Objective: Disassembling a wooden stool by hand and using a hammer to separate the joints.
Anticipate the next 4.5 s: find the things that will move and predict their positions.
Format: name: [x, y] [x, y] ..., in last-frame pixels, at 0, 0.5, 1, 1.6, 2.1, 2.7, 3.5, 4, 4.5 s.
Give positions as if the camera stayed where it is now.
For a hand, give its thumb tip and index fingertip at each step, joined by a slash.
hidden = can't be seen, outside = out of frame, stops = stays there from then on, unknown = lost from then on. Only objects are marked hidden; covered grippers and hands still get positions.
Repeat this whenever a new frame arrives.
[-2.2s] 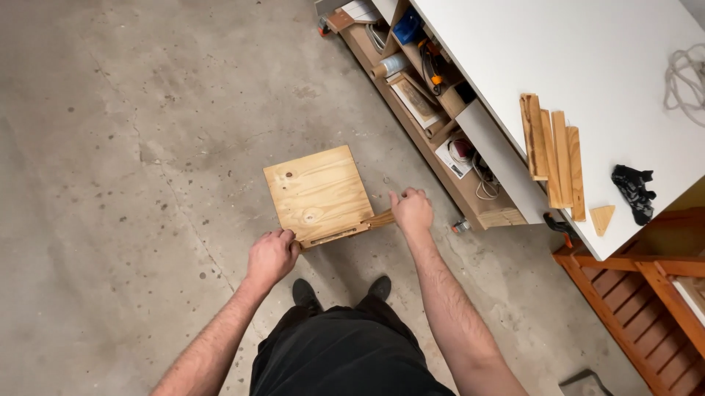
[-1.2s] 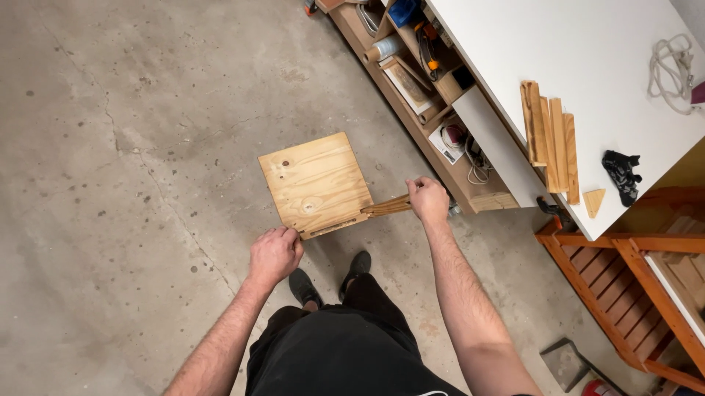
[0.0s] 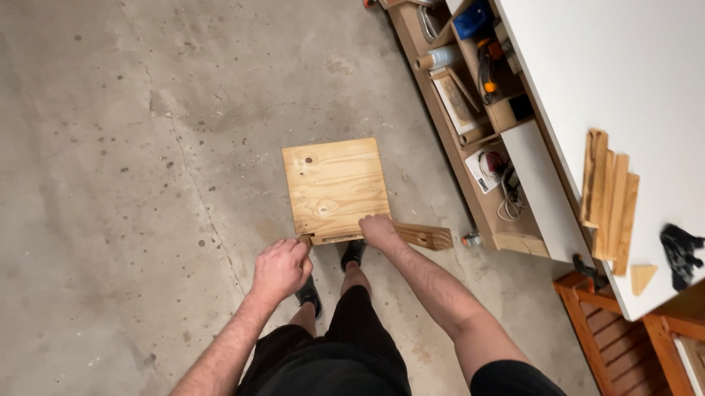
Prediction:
wooden chair frame: [336, 194] [338, 188] [337, 188] [339, 181] [339, 190] [339, 201] [415, 195] stops
slotted wooden rail: [339, 238] [347, 236] [345, 238] [351, 233] [344, 254] [389, 229] [568, 111] [593, 107] [596, 115]
left hand: [303, 257]/[299, 260] [298, 259]/[291, 266] [297, 259]/[295, 259] [307, 256]/[302, 264] [307, 254]/[302, 260] [325, 258]/[311, 219] [536, 141]/[524, 131] [567, 133]/[560, 104] [412, 215]/[389, 192]
right hand: [368, 227]/[369, 228] [383, 225]/[388, 226] [382, 244]/[380, 223] [343, 215]/[366, 221] [332, 253]/[356, 253] [406, 241]/[409, 240] unknown

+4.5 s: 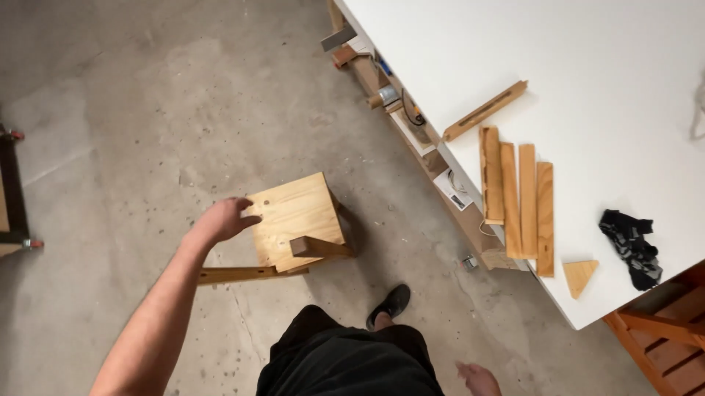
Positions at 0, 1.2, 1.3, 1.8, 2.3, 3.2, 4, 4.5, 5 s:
wooden chair frame: [295, 223] [257, 211] [257, 203] [258, 171] [242, 161] [296, 201] [327, 206] [341, 208] [308, 179]
left hand: [260, 219]/[249, 203] [237, 240]/[226, 221] [238, 224]/[227, 208] [230, 158]/[225, 140] [226, 151]/[222, 123] [247, 253]/[253, 252] [257, 248]/[259, 247] [253, 260]/[254, 257] [297, 303]/[324, 277]
right hand: [457, 359]/[461, 379] [326, 197]/[350, 195] [323, 184]/[347, 187] [318, 161]/[344, 173] [275, 187]/[305, 199] [344, 300]/[347, 311] [416, 274]/[422, 291] [443, 282]/[440, 298] [367, 200]/[371, 228]

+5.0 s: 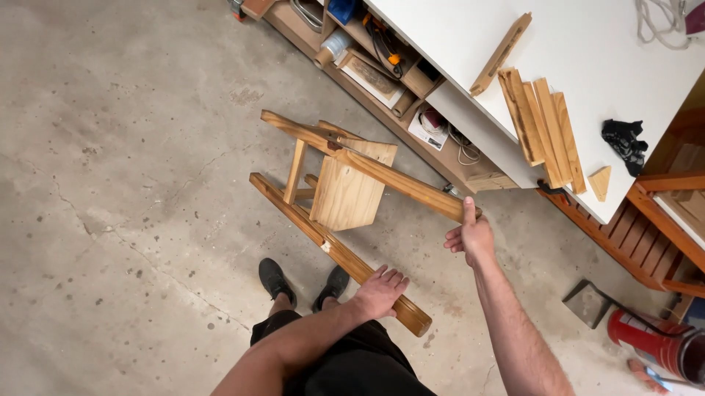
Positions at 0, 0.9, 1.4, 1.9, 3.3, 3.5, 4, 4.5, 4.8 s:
wooden chair frame: [342, 189] [344, 186] [325, 181] [306, 122] [318, 6] outside outside outside [349, 8]
left hand: [394, 316]/[407, 280] [352, 282]/[370, 259] [325, 274]/[342, 250] [289, 120]/[290, 98] [296, 86]/[292, 62] [340, 58]/[335, 44] [367, 58]/[364, 49] [366, 73]/[367, 71] [366, 84]/[367, 77]
right hand: [468, 197]/[464, 220] [397, 142]/[397, 141] [387, 149]/[385, 135] [317, 246]/[322, 235] outside outside outside outside [445, 14]/[440, 26]

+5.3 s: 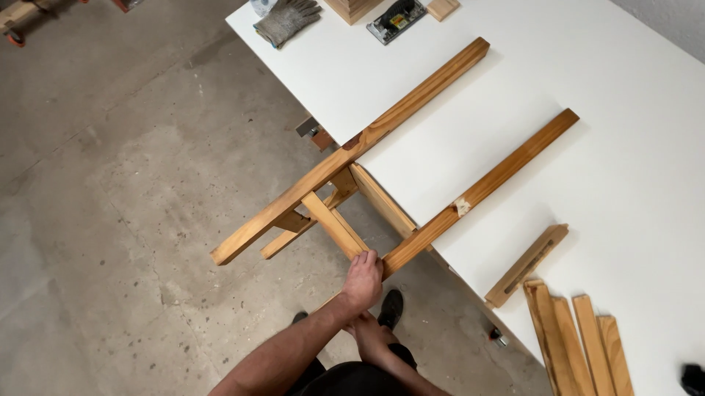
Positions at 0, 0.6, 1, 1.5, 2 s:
wooden chair frame: [369, 204] [350, 218] [341, 226] [289, 255] [374, 218]
left hand: [375, 277]/[378, 270] [256, 234]/[250, 220] [227, 263]/[238, 237] [175, 170]/[209, 169] [283, 47]/[293, 59]
right hand: [346, 313]/[341, 307] [344, 299]/[344, 304] [358, 318]/[362, 320] [416, 322]/[438, 317] [630, 237]/[594, 246]

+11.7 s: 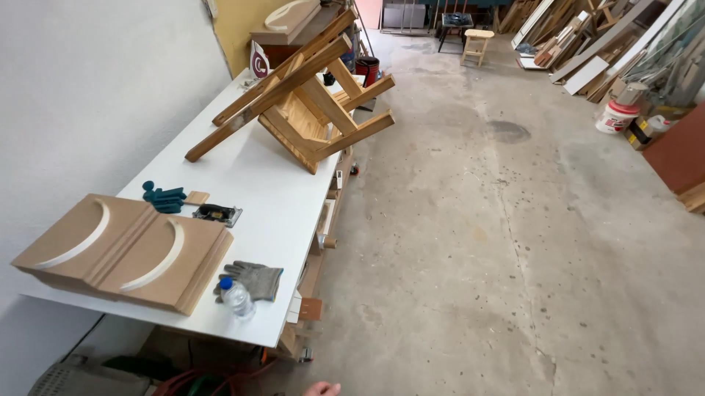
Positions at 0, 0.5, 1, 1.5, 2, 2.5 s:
wooden chair frame: [303, 119] [303, 119] [316, 104] [319, 96] [313, 96] [321, 98]
claw hammer with wooden handle: hidden hidden [447, 151] [396, 82] [394, 104] [392, 107]
left hand: [339, 378]/[338, 388] [354, 178]/[349, 177] [350, 61]/[330, 42] [358, 44]/[339, 34] [360, 45]/[344, 37] [363, 36]/[345, 31]

